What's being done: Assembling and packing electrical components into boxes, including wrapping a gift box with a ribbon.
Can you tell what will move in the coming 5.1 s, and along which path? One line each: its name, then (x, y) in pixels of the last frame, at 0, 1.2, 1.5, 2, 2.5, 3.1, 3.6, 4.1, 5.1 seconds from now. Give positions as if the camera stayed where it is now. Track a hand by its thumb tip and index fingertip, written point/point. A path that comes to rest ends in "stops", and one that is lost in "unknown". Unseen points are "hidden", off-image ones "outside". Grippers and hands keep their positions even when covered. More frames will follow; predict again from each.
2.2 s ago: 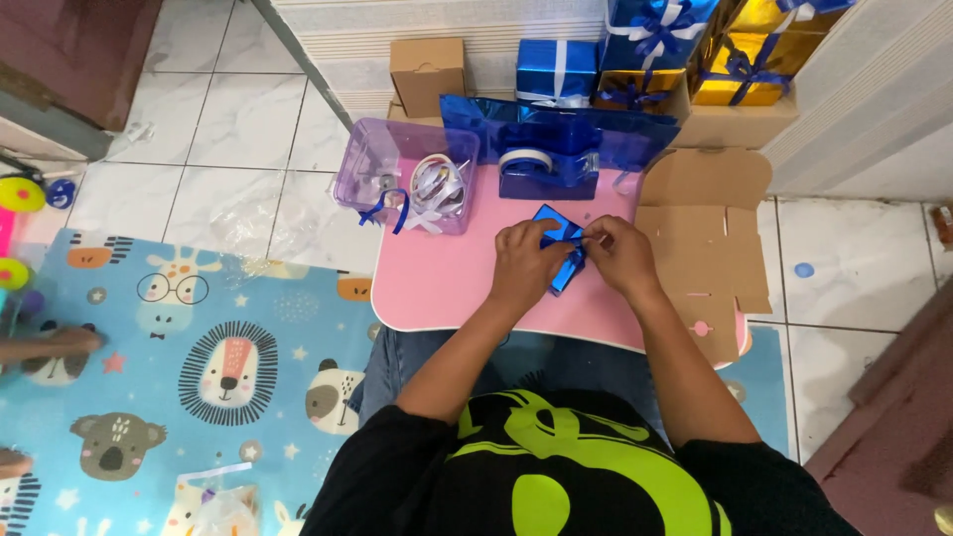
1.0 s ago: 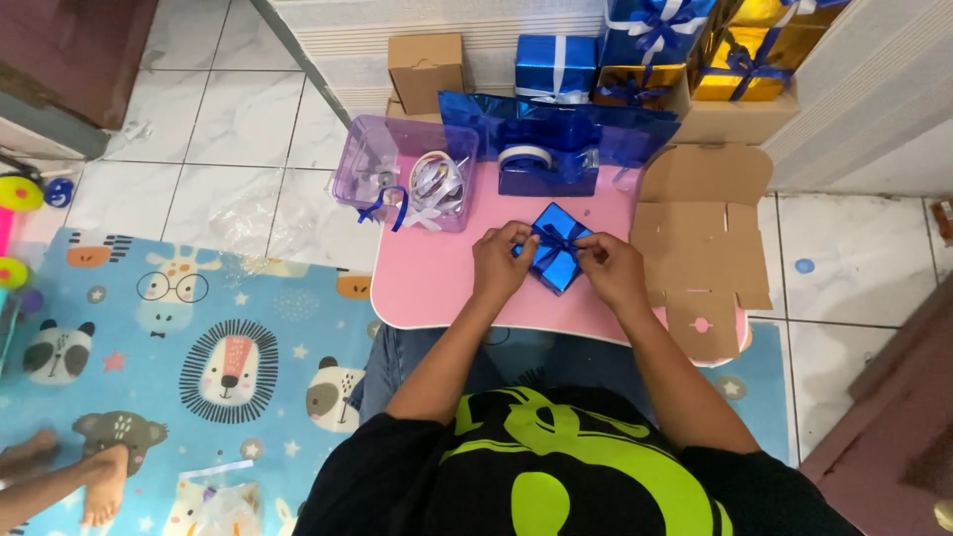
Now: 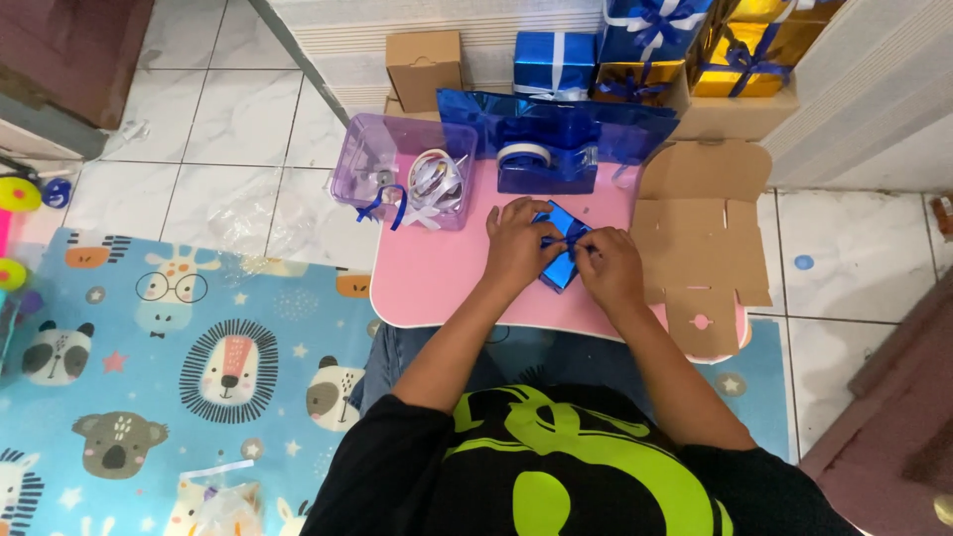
left hand: (560, 251)/(558, 243) (573, 239)/(573, 234) (571, 235)/(572, 231) (568, 230)/(569, 227) (563, 228)/(566, 219) (535, 231)/(536, 226) (540, 223)/(538, 224) (542, 221)/(544, 218) (533, 230)/(523, 221)
right hand: (577, 250)/(580, 248) (596, 250)/(593, 239) (583, 245)/(588, 228) (586, 239)/(589, 234) (580, 237)/(583, 233) (560, 236)/(558, 224) (559, 232)/(560, 227) (565, 224)/(561, 212) (565, 261)/(593, 220)

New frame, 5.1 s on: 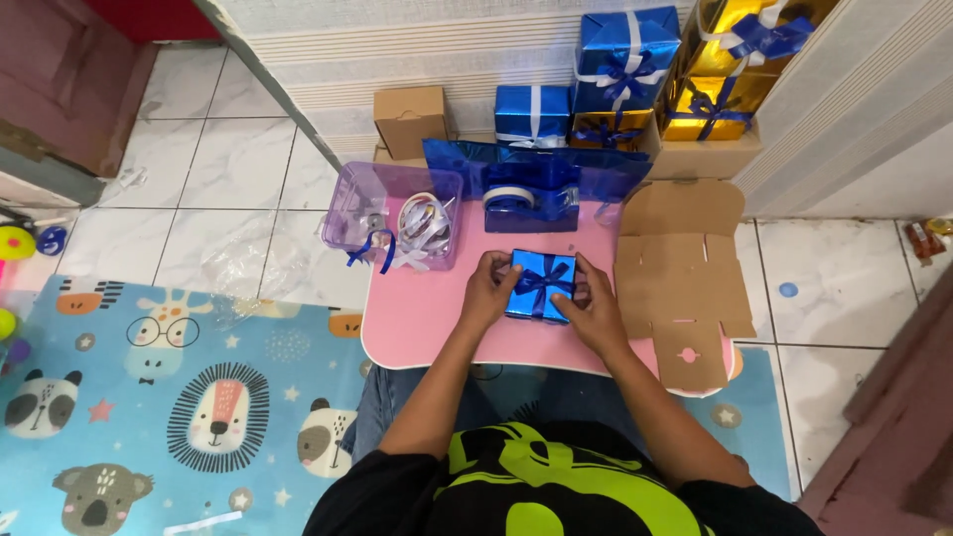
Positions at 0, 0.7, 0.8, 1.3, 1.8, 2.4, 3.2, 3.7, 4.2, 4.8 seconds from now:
blue foil gift box with dark blue ribbon: (541, 286) (543, 281) (546, 279) (564, 245) (563, 241) (569, 239) (566, 242) (555, 275) stops
left hand: (520, 269)/(511, 260) (523, 271)/(509, 244) (524, 268)/(506, 237) (543, 261)/(526, 206) (541, 256)/(524, 205) (545, 257)/(527, 204) (564, 267)/(560, 246) (550, 278)/(551, 256) (544, 270)/(540, 266) (540, 270)/(537, 269)
right hand: (552, 298)/(577, 259) (559, 302)/(580, 257) (564, 297)/(587, 254) (576, 268)/(613, 214) (597, 247)/(608, 217) (587, 247)/(595, 236) (576, 271)/(621, 201) (565, 287)/(585, 241) (586, 259)/(575, 245) (580, 264)/(582, 259)

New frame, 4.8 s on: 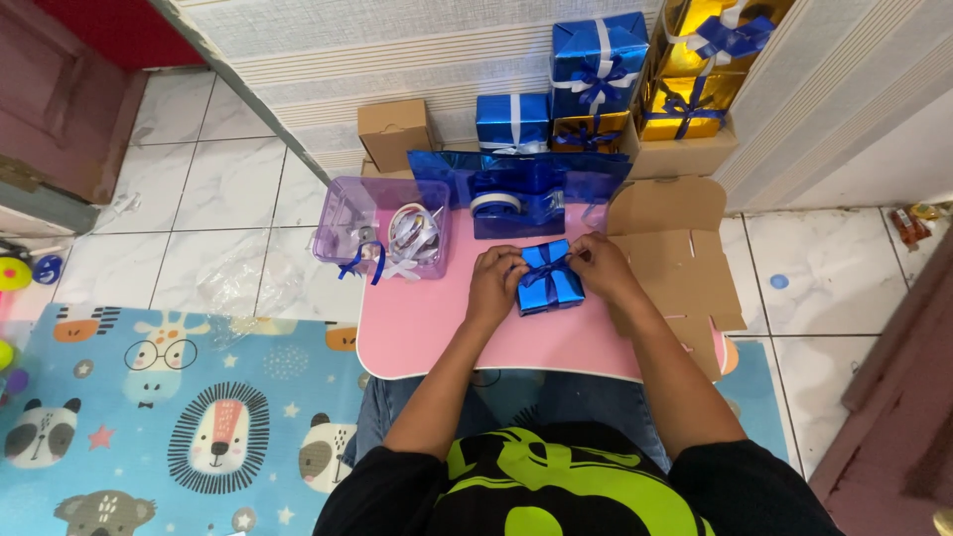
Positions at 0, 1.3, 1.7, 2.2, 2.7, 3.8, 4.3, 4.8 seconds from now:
blue foil gift box with dark blue ribbon: (548, 277) (541, 225) (537, 226) (484, 133) (490, 83) (501, 77) stops
brown die-cut folding cardboard box: (675, 274) (675, 274) (675, 274) (675, 274) (675, 274) (675, 274) (663, 274) (650, 296)
left hand: (528, 269)/(525, 268) (543, 253)/(495, 213) (535, 253)/(481, 202) (480, 162)/(430, 113) (487, 115)/(440, 63) (496, 140)/(440, 108) (602, 251)/(589, 216) (603, 265)/(602, 244)
right hand: (569, 262)/(571, 257) (569, 248)/(581, 235) (567, 247)/(571, 244) (559, 272)/(575, 231) (562, 275)/(571, 245) (596, 263)/(603, 240) (687, 244)/(725, 218) (678, 264)/(715, 233)

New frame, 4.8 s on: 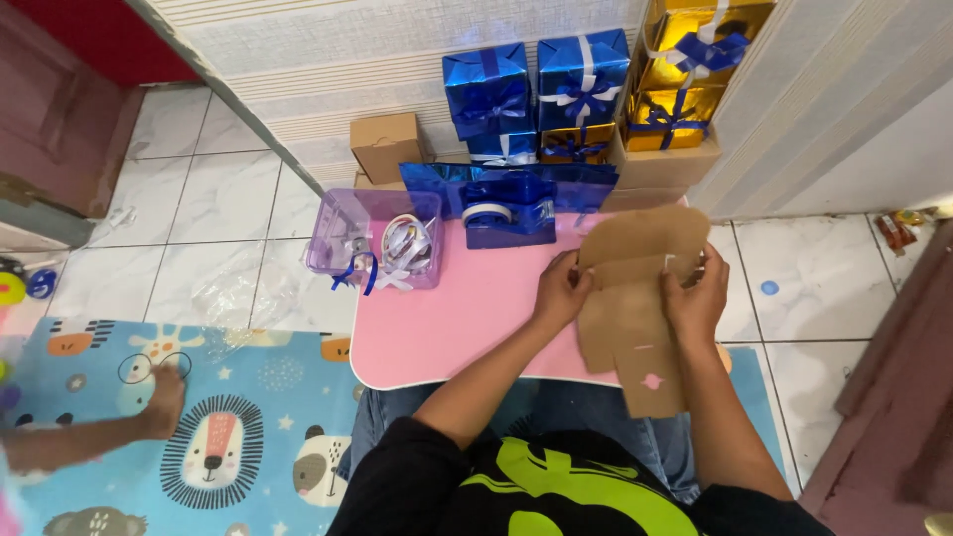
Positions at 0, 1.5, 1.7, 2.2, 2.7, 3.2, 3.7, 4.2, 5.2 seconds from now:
brown die-cut folding cardboard box: (637, 307) (534, 323) (536, 325) (536, 324) (534, 326) (529, 325) (525, 314) stops
left hand: (592, 276)/(590, 255) (499, 277)/(480, 250) (498, 277)/(482, 252) (488, 288)/(462, 246) (500, 278)/(478, 252) (500, 318)/(469, 259) (493, 303)/(492, 258) (497, 306)/(509, 273) (488, 301)/(493, 281)
right hand: (665, 274)/(700, 244) (571, 285)/(593, 263) (566, 282)/(589, 258) (566, 282)/(590, 256) (563, 284)/(579, 273) (565, 275)/(592, 249) (576, 303)/(575, 260) (580, 310)/(572, 269) (546, 289)/(543, 281)

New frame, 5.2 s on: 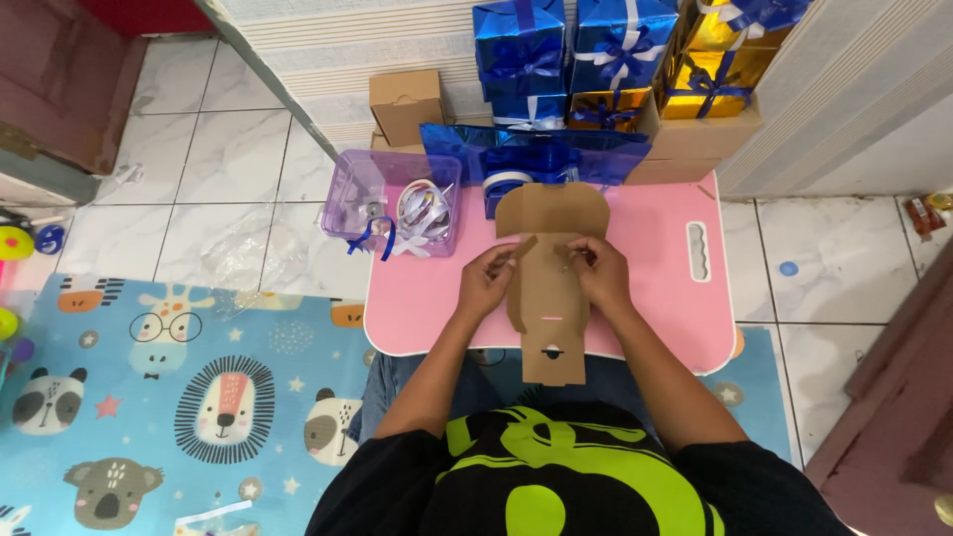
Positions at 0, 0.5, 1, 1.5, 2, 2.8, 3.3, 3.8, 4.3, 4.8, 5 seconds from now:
left hand: (511, 268)/(518, 247) (530, 261)/(539, 246) (524, 345)/(537, 239) (526, 330)/(533, 238) (530, 330)/(534, 241) stops
right hand: (572, 258)/(568, 249) (570, 260)/(565, 246) (592, 347)/(575, 245) (580, 328)/(586, 233) (584, 326)/(584, 238) (582, 325)/(571, 248) (580, 326)/(576, 243) (587, 326)/(584, 234) (578, 318)/(573, 261) (601, 364)/(572, 302) (588, 357)/(572, 300)

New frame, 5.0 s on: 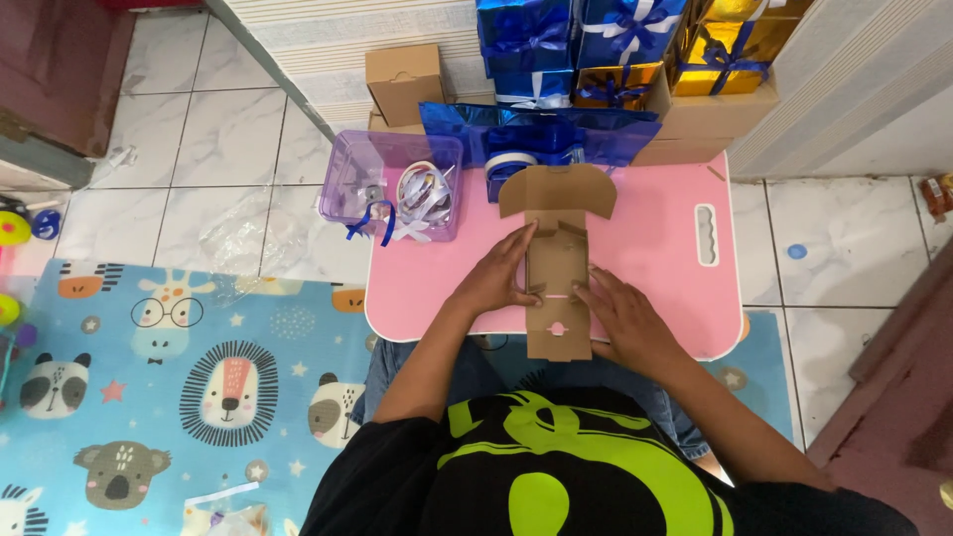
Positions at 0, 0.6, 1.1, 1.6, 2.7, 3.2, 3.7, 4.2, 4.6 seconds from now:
brown die-cut folding cardboard box: (557, 261) (557, 244) stops
left hand: (534, 309)/(535, 223) (533, 267)/(535, 222) (536, 277)/(535, 221) (547, 274)/(540, 220) (550, 299)/(544, 272) (550, 293)/(548, 284) (542, 303)/(529, 210) (541, 300)/(533, 216) (539, 300)/(536, 217)
right hand: (591, 342)/(575, 285) (589, 297)/(581, 288) (590, 284)/(598, 282) (594, 279)/(596, 232) (590, 290)/(577, 282) (591, 290)/(579, 283) (591, 296)/(597, 212) (587, 292)/(592, 219) (589, 295)/(593, 223)

